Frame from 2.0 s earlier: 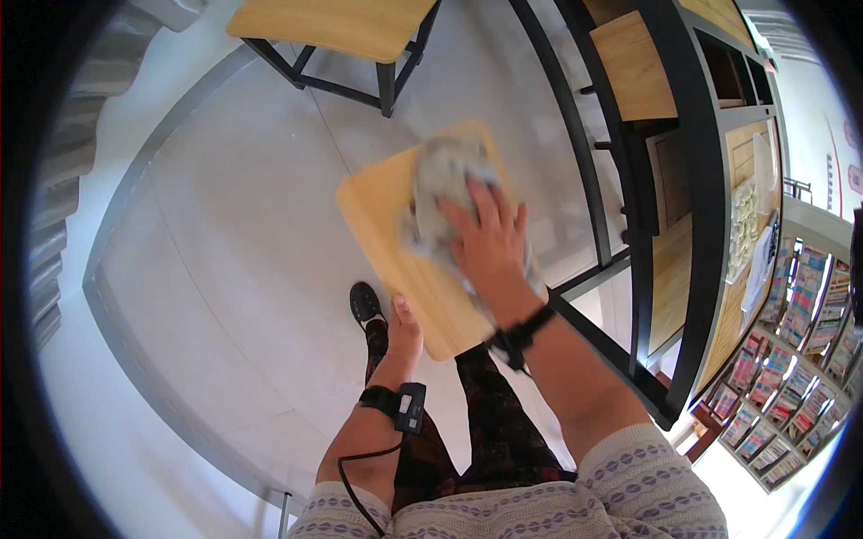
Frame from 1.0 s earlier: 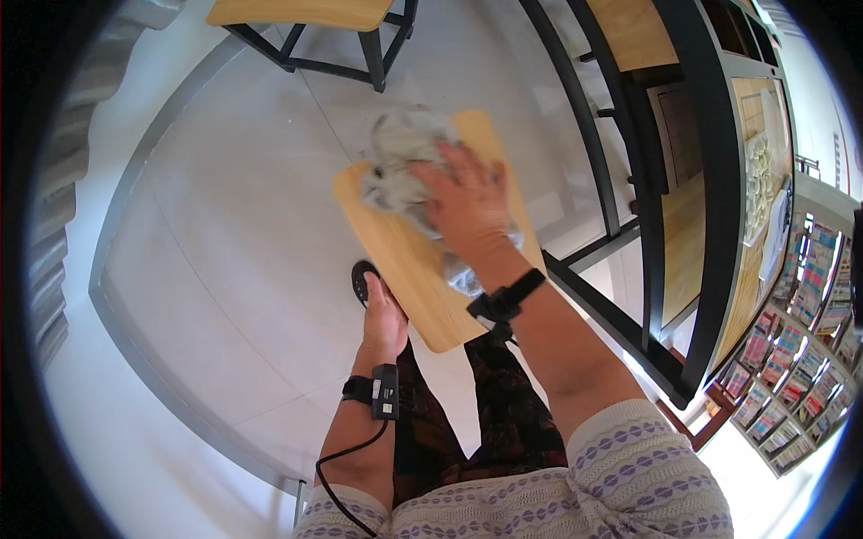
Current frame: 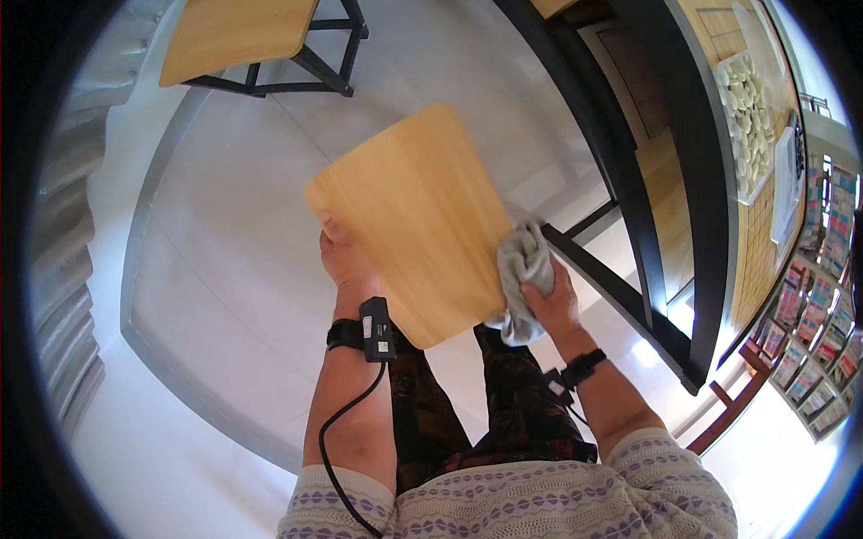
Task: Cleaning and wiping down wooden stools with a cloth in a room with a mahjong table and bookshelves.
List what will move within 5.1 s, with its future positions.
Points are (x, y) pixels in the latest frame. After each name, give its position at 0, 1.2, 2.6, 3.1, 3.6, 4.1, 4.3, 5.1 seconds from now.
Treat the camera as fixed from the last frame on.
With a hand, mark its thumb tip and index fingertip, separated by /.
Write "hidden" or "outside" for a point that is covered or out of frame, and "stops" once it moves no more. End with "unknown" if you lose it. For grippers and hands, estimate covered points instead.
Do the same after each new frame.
grey cleaning cloth: (523, 276) (289, 227) (458, 165) (405, 180) (449, 231) (402, 161) (435, 199) (426, 308)
wooden stool with black legs: (411, 226) (369, 284) (366, 291) (359, 301) stops
left hand: (325, 208)/(345, 212) (252, 287)/(272, 280) (264, 302)/(285, 292) (268, 309)/(278, 297) (271, 306)/(282, 294) (283, 314)/(292, 304) (287, 315)/(297, 309) (283, 316)/(296, 310)
right hand: (522, 288)/(546, 254) (299, 249)/(295, 213) (460, 141)/(477, 131) (402, 197)/(405, 170) (449, 259)/(443, 239) (411, 199)/(401, 181) (445, 233)/(436, 218) (426, 352)/(423, 323)

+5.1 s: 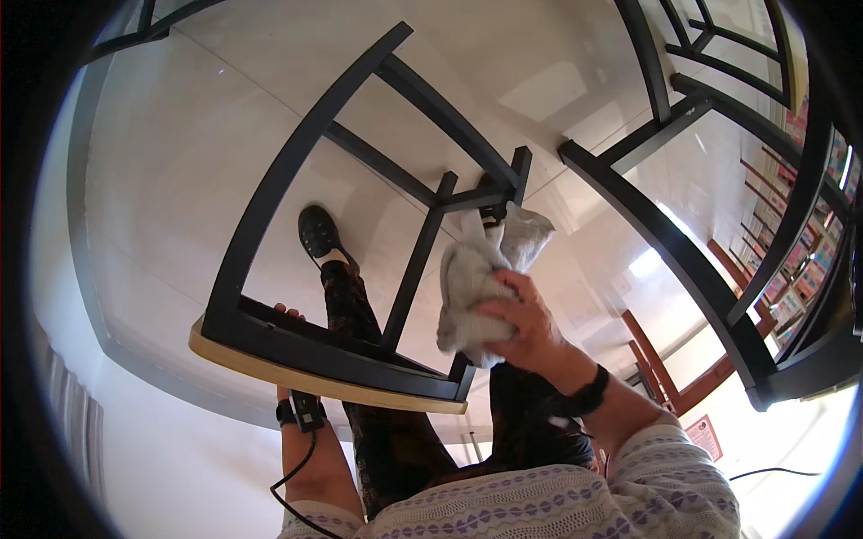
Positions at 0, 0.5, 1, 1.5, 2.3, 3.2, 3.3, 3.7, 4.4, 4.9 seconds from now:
grey cleaning cloth: (477, 283) (514, 155) (536, 188) (518, 191) (526, 345) (453, 178) (447, 190) (441, 240) (417, 314) (432, 280)
wooden stool with black legs: (364, 263) (354, 265) (365, 267) (358, 267) (362, 256) (348, 254) (349, 253) (352, 262) (359, 282) (360, 275)
left hand: (265, 322)/(279, 308) (266, 328)/(278, 310) (262, 318)/(276, 301) (265, 325)/(280, 311) (249, 324)/(261, 305) (266, 328)/(277, 309) (268, 326)/(278, 308) (275, 328)/(285, 307) stops
right hand: (486, 343)/(480, 309) (521, 155)/(532, 151) (548, 173)/(554, 170) (522, 201)/(535, 190) (564, 360)/(534, 323) (452, 204)/(461, 172) (450, 214)/(451, 184) (443, 239)/(444, 223) (428, 336)/(418, 307) (438, 297)/(436, 270)

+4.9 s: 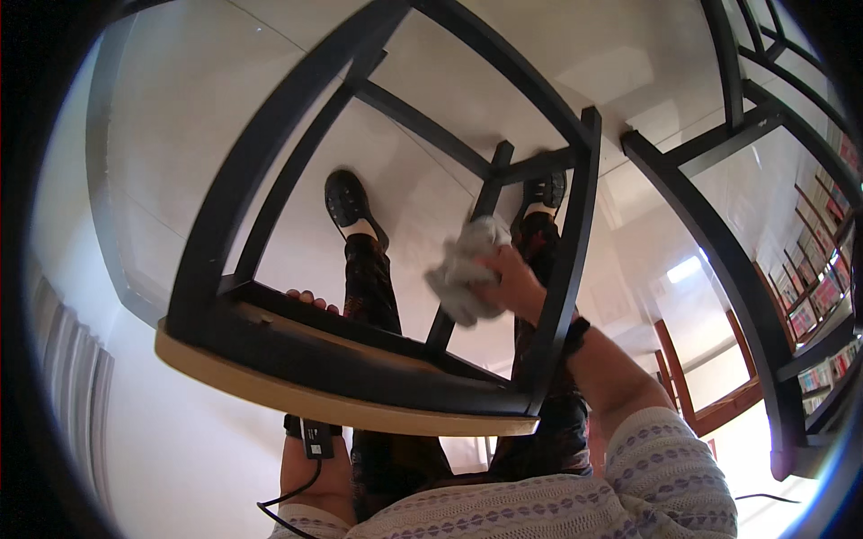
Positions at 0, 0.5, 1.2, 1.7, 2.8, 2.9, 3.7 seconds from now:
grey cleaning cloth: (468, 272) (618, 237) (689, 236) (681, 288) outside outside (575, 204)
wooden stool with black legs: (384, 263) (410, 253) (400, 251) (492, 322) (454, 332) (451, 331) (434, 397)
left hand: (281, 316)/(293, 296) (234, 313)/(261, 264) (134, 300)/(216, 199) (216, 473)/(269, 311) (204, 453)/(260, 317) (205, 454)/(260, 314) (347, 512)/(323, 377)
right hand: (472, 292)/(474, 261) (626, 244)/(630, 225) (722, 260)/(725, 220) (655, 368)/(697, 332) (587, 67)/(579, 9) (587, 69)/(578, 14) (587, 231)/(600, 197)

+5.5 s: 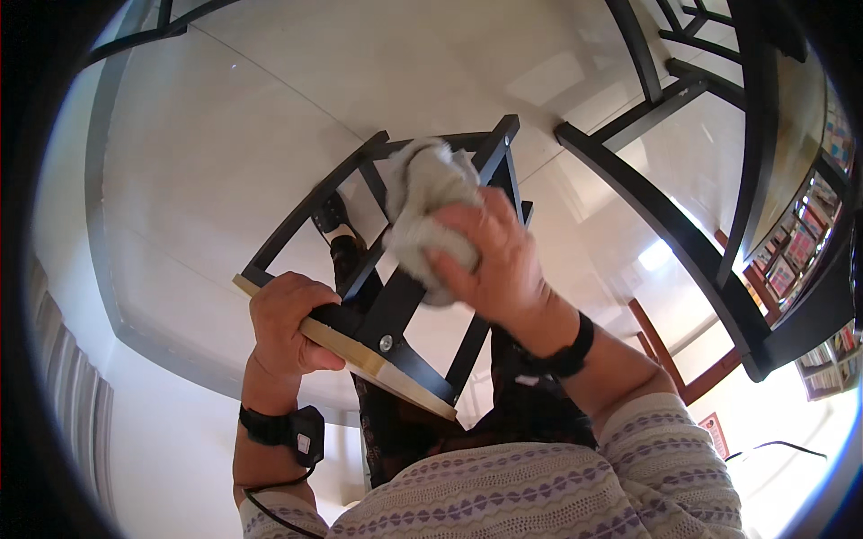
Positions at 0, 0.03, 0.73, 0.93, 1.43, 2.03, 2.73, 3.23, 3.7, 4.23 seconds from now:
grey cleaning cloth: (429, 213) (444, 202) (457, 202) (501, 142) (554, 131) (472, 148) (506, 143) (518, 154) (515, 169) (393, 151)
wooden stool with black legs: (384, 296) (385, 297) (394, 295) (391, 289) (376, 295) (409, 293) (401, 286) (413, 274) (423, 283) (433, 294)
left hand: (352, 372)/(328, 302) (352, 371)/(328, 302) (368, 371)/(336, 299) (364, 371)/(334, 301) (415, 364)/(365, 301) (389, 307)/(356, 267) (240, 242)/(280, 240) (240, 226)/(271, 227) (271, 265)/(295, 250) (338, 324)/(332, 287)
right hand: (438, 251)/(449, 209) (444, 234)/(456, 195) (459, 236)/(474, 205) (500, 153)/(517, 134) (565, 110)/(585, 93) (476, 151)/(477, 124) (512, 143)/(510, 113) (526, 149)/(531, 125) (522, 167)/(523, 143) (413, 176)/(396, 167)

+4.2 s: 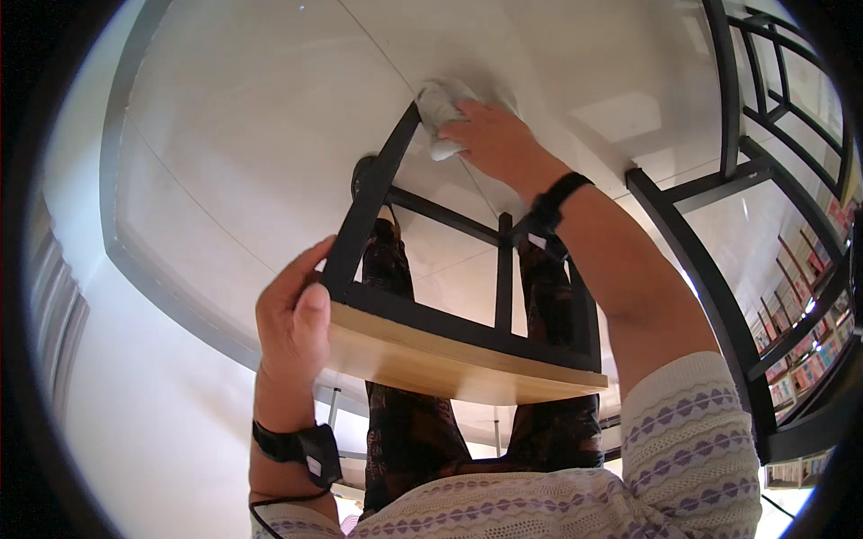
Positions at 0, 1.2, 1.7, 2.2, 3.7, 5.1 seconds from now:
grey cleaning cloth: (449, 115) (510, 171) (473, 141) (547, 185) (412, 220) (635, 209)
wooden stool with black legs: (458, 290) (474, 294) (473, 295) (478, 300) (459, 306) (477, 309)
left hand: (319, 291)/(327, 241) (374, 318)/(368, 265) (368, 315)/(361, 260) (373, 312)/(368, 255) (364, 339)/(358, 277) (352, 205)/(354, 193)
right hand: (462, 150)/(446, 133) (518, 202)/(502, 192) (481, 171)/(468, 167) (542, 214)/(536, 209) (392, 203)/(401, 181) (680, 182)/(667, 168)

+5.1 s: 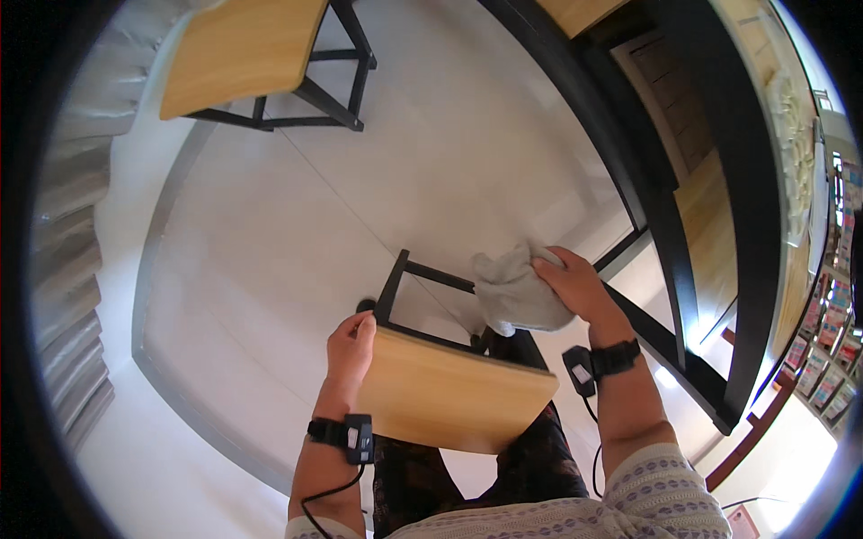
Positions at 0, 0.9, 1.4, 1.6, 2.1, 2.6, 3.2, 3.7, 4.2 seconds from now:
grey cleaning cloth: (520, 288) (532, 257) (537, 247) (536, 248) (554, 238) (552, 235) (233, 314) (220, 307) (233, 322)
wooden stool with black legs: (452, 375) (445, 319) (458, 312) (459, 311) (476, 303) (511, 286) (316, 374) stops
wooden stool with black legs: (263, 61) (263, 61) (268, 45) (269, 45) (262, 165) (260, 270) (265, 268) (265, 261) (258, 256)
left hand: (371, 318)/(371, 314) (338, 186)/(341, 193) (236, 82)/(252, 92) (237, 78)/(257, 76) (215, 235)/(232, 226) (240, 343)/(252, 330) (236, 348)/(255, 328) (230, 341)/(258, 319) (228, 345)/(255, 319)
right hand: (533, 263)/(541, 256) (526, 280)/(545, 258) (528, 267)/(544, 247) (527, 268)/(541, 246) (547, 255)/(565, 236) (550, 231)/(566, 211) (264, 343)/(229, 328) (255, 324)/(227, 333) (265, 339)/(248, 360)

